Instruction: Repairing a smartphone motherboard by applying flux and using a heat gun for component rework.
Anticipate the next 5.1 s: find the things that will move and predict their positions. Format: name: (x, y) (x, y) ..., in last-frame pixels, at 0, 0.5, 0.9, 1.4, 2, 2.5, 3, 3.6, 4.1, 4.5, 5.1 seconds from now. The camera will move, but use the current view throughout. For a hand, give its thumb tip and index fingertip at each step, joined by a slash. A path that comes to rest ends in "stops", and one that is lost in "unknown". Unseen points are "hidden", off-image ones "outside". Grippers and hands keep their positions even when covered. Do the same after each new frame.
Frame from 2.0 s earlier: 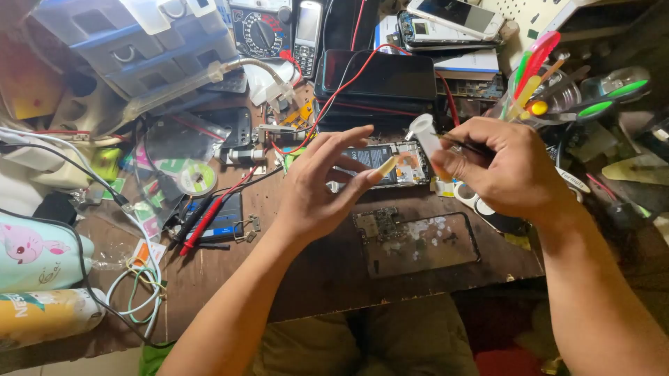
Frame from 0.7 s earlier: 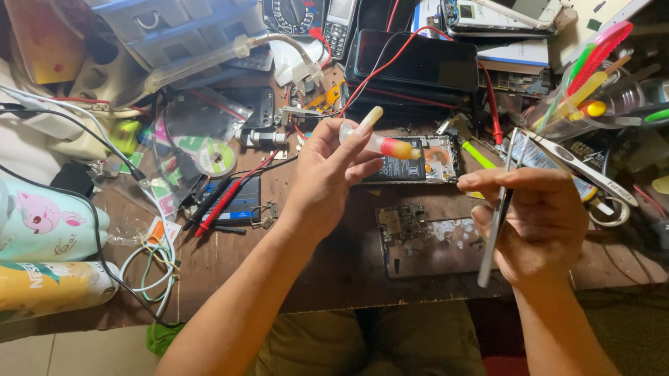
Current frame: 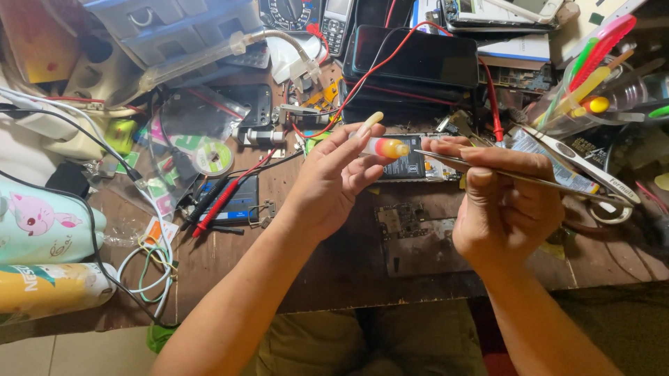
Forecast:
flux syringe with red band: (378, 146) (380, 147) (381, 146) (380, 146) (378, 146) (381, 145) (378, 145) (378, 145) (372, 146) (356, 183) (368, 191)
metal tweezers: (512, 174) (514, 169) (514, 166) (510, 166) (492, 149) (502, 145) (493, 146) (487, 143) (515, 149) (534, 228) (499, 258)
left hand: (364, 134)/(376, 120) (367, 135)/(379, 122) (368, 135)/(377, 127) (369, 133)/(373, 130) (368, 133)/(371, 132) (367, 132)/(370, 129) (368, 133)/(369, 131) (367, 131)/(366, 132) (361, 129)/(360, 126) (357, 158)/(371, 125) (370, 198)/(390, 192)
right hand: (479, 166)/(469, 161) (475, 161)/(467, 156) (479, 160)/(470, 154) (470, 159)/(461, 152) (473, 145)/(450, 143) (482, 143)/(464, 139) (474, 144)/(455, 142) (473, 142)/(452, 140) (501, 151)/(482, 147) (501, 225)/(488, 218) (473, 251)/(459, 242)

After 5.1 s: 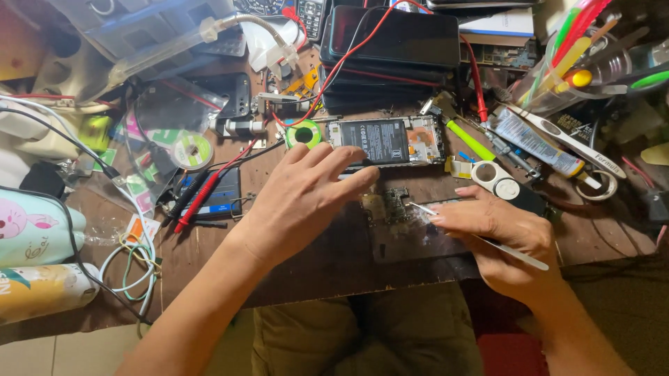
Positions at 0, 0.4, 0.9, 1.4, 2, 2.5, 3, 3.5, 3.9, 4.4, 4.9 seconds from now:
metal tweezers: (478, 236) (471, 247) (449, 249) (467, 256) (460, 256) (458, 255) (458, 256) (462, 255) (460, 256) (462, 255) (496, 234)
small phone motherboard: (387, 206) (387, 206) (387, 206) (392, 220) stops
left hand: (349, 183)/(368, 176) (378, 223)/(377, 203) (376, 226)/(375, 207) (379, 234)/(378, 219) (379, 232)/(378, 217) (377, 232)/(378, 215) (377, 231)/(378, 216) (377, 232)/(378, 215) (377, 231)/(378, 216) (379, 233)/(378, 214) (358, 213)/(357, 189)
right hand: (453, 231)/(438, 222) (440, 239)/(430, 231) (436, 242)/(411, 232) (444, 247)/(426, 241) (440, 251)/(421, 241) (443, 249)/(419, 239) (447, 248)/(419, 240) (444, 248)/(419, 242) (443, 251)/(420, 243) (441, 249)/(419, 243) (464, 225)/(455, 219)

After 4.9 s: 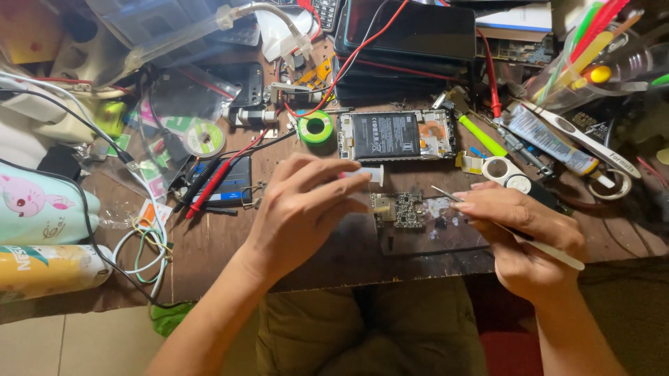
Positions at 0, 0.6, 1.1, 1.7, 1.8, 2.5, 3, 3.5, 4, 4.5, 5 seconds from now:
flux syringe with red band: (353, 174) (362, 176) (370, 108) (367, 120) (367, 120) (369, 124) (368, 126) stops
metal tweezers: (507, 227) (517, 200) (524, 174) (478, 191) (478, 191) (476, 191) (475, 193) (479, 195) stops
left hand: (369, 202)/(368, 178) (364, 179)/(367, 172) (358, 86)/(346, 61) (349, 97)/(336, 105) (350, 96)/(336, 106) (354, 103)/(338, 113) (356, 103)/(338, 112) stops
right hand: (475, 217)/(465, 211) (482, 195)/(474, 195) (481, 164)/(484, 166) (448, 175)/(448, 170) (447, 175)/(447, 171) (442, 172)/(442, 170) (440, 173)/(441, 172) (445, 174)/(443, 176) stops

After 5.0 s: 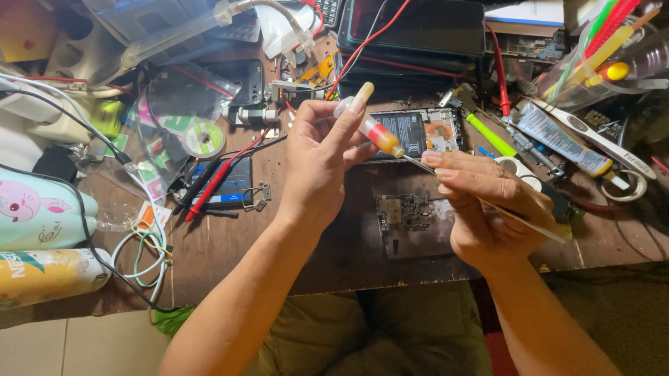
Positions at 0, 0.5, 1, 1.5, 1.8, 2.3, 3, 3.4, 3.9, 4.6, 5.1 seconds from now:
flux syringe with red band: (372, 128) (358, 127) (359, 159) (359, 189) (363, 184) stops
metal tweezers: (484, 200) (493, 191) (479, 246) (450, 255) (445, 253) (440, 250) (433, 249) (432, 257) (438, 265) (447, 264) (500, 206)
left hand: (359, 105)/(339, 114) (349, 101)/(332, 104) (377, 185)/(377, 179) (394, 230)/(388, 190) (395, 230)/(384, 202) (391, 217)/(380, 207) (386, 207)/(377, 207) (388, 211)/(379, 206) (387, 211)/(379, 206) (392, 217)/(381, 207) (392, 224)/(386, 201)
right hand: (449, 178)/(445, 178) (463, 185)/(468, 180) (471, 239)/(443, 225) (453, 246)/(423, 232) (443, 244)/(418, 231) (442, 243)/(415, 228) (436, 254)/(409, 233) (432, 260)/(410, 237) (437, 267)/(414, 242) (441, 250)/(417, 240) (465, 204)/(468, 196)

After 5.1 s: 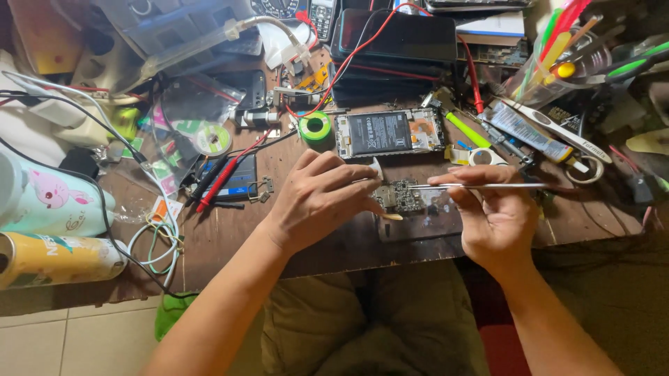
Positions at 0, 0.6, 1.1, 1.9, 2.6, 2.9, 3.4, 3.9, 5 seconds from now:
flux syringe with red band: (368, 169) (368, 169) (368, 169) (368, 169) (368, 169) (368, 169) (344, 172) (475, 103) (462, 98)
metal tweezers: (479, 187) (463, 167) (435, 150) (313, 101) (289, 97) (296, 97) (263, 92) (296, 94) (291, 91)
small phone motherboard: (397, 197) (397, 197) (397, 197) (397, 197) (397, 197) (397, 197) (397, 197) (397, 197) (392, 178)
left hand: (386, 206)/(379, 186) (382, 184)/(386, 164) (441, 161)/(442, 143) (308, 105)/(319, 102) (288, 94)/(298, 90) (299, 91)/(304, 98) (263, 86)/(273, 93) (298, 89)/(305, 96) (302, 90)/(302, 92)
right hand: (449, 187)/(451, 181) (436, 172)/(434, 169) (433, 156)/(425, 158) (404, 210)/(418, 139) (392, 149)/(394, 113) (394, 153)/(398, 109) (354, 172)/(350, 163) (482, 115)/(487, 101) (403, 196)/(403, 155)

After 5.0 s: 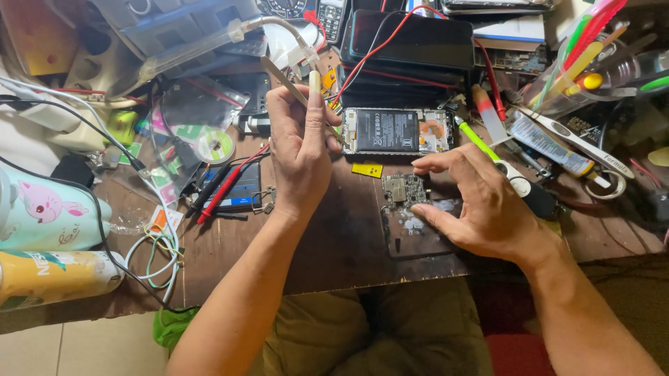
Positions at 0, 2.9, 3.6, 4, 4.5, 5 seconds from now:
metal tweezers: (302, 98) (336, 112) (361, 128) (367, 130) (368, 142) (372, 146)
black heat gun: hidden hidden (542, 55) (543, 74) (538, 71) (528, 72)
left hand: (314, 98)/(313, 100) (354, 121)/(348, 112) (379, 141)/(365, 131) (387, 145)/(373, 130) (388, 150)/(373, 138) (393, 151)/(379, 143)

